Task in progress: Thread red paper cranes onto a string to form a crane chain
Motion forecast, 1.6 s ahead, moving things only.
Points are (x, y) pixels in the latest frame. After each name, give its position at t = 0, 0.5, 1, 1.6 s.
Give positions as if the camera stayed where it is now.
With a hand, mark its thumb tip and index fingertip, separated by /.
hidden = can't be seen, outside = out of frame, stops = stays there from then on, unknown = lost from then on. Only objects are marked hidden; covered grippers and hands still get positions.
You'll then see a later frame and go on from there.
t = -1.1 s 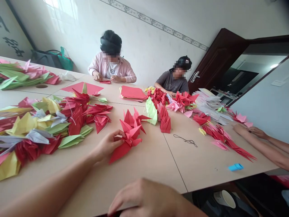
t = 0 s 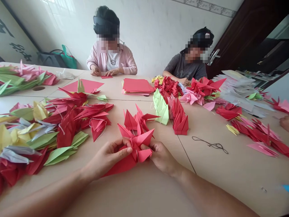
left hand: (133, 147)/(131, 153) (134, 152)/(131, 157) (135, 161)/(136, 149) (136, 162)/(134, 155)
right hand: (139, 146)/(140, 152) (139, 147)/(136, 151) (136, 157)/(137, 155) (140, 156)/(143, 161)

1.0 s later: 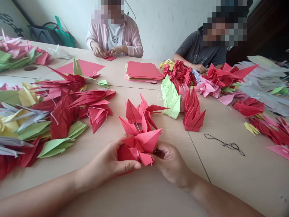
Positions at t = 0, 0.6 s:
left hand: (141, 163)/(142, 147) (141, 163)/(139, 154)
right hand: (142, 158)/(142, 155) (146, 155)/(150, 162)

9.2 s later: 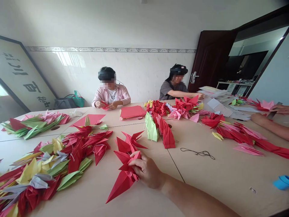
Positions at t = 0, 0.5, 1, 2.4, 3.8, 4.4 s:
string of red paper cranes: (129, 160) (129, 159) (129, 154) (129, 156) (130, 162) (129, 173)
right hand: (132, 166)/(127, 168) (133, 165)/(127, 167) (138, 157)/(132, 155) (135, 166)/(136, 170) (139, 159)/(139, 148) (134, 175)/(140, 182)

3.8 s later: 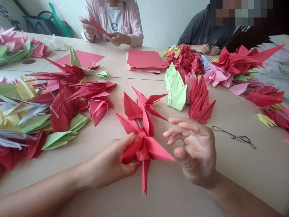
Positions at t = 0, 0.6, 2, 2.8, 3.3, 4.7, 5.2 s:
string of red paper cranes: (142, 136) (144, 156) (145, 142) (144, 136) (138, 147) (136, 147) (134, 147)
left hand: (140, 165)/(137, 160) (145, 181)/(143, 181) (126, 123)/(124, 130) (124, 118)/(130, 110) (115, 111)/(122, 118) (127, 124)/(131, 114) (127, 126)/(131, 119)
right hand: (171, 148)/(174, 128) (155, 164)/(163, 174) (151, 159)/(148, 165) (157, 126)/(155, 115) (157, 135)/(152, 126) (182, 140)/(173, 131) unknown

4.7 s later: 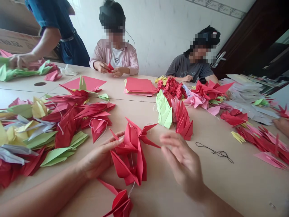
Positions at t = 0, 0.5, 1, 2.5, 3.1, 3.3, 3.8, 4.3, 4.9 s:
string of red paper cranes: (131, 162) (130, 162) (127, 163) (131, 162) (129, 160) (126, 155) (129, 155) (130, 163) (139, 153)
left hand: (124, 140)/(127, 131) (124, 141)/(128, 136) (125, 140)/(129, 139) (52, 210)/(73, 185) (128, 133)/(131, 131) (124, 131)/(127, 128) (127, 134)/(130, 128) (128, 141)/(131, 134) (122, 130)/(124, 129)

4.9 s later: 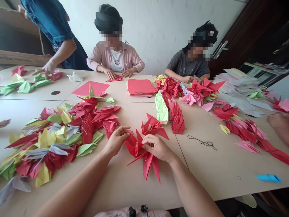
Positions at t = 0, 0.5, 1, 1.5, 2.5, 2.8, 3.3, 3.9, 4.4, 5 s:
string of red paper cranes: (142, 145) (144, 136) (143, 133) (140, 133) (128, 142) (123, 135) (143, 140) (134, 144) (131, 144) (140, 145)
left hand: (129, 129)/(130, 128) (135, 132)/(136, 128) (130, 128)/(131, 127) (134, 145)/(128, 126) (103, 156)/(109, 160) (93, 144)/(99, 142) (118, 143)/(124, 134) (121, 154)/(127, 148) (111, 149)/(107, 138) (112, 149)/(117, 148)
right hand: (142, 146)/(142, 147) (147, 133)/(144, 134) (144, 146)/(140, 138) (159, 132)/(158, 126) (162, 134)/(160, 127) (156, 133)/(154, 133) (173, 141)/(172, 144) (156, 134)/(153, 135) (137, 149)/(138, 148) (144, 153)/(140, 150)

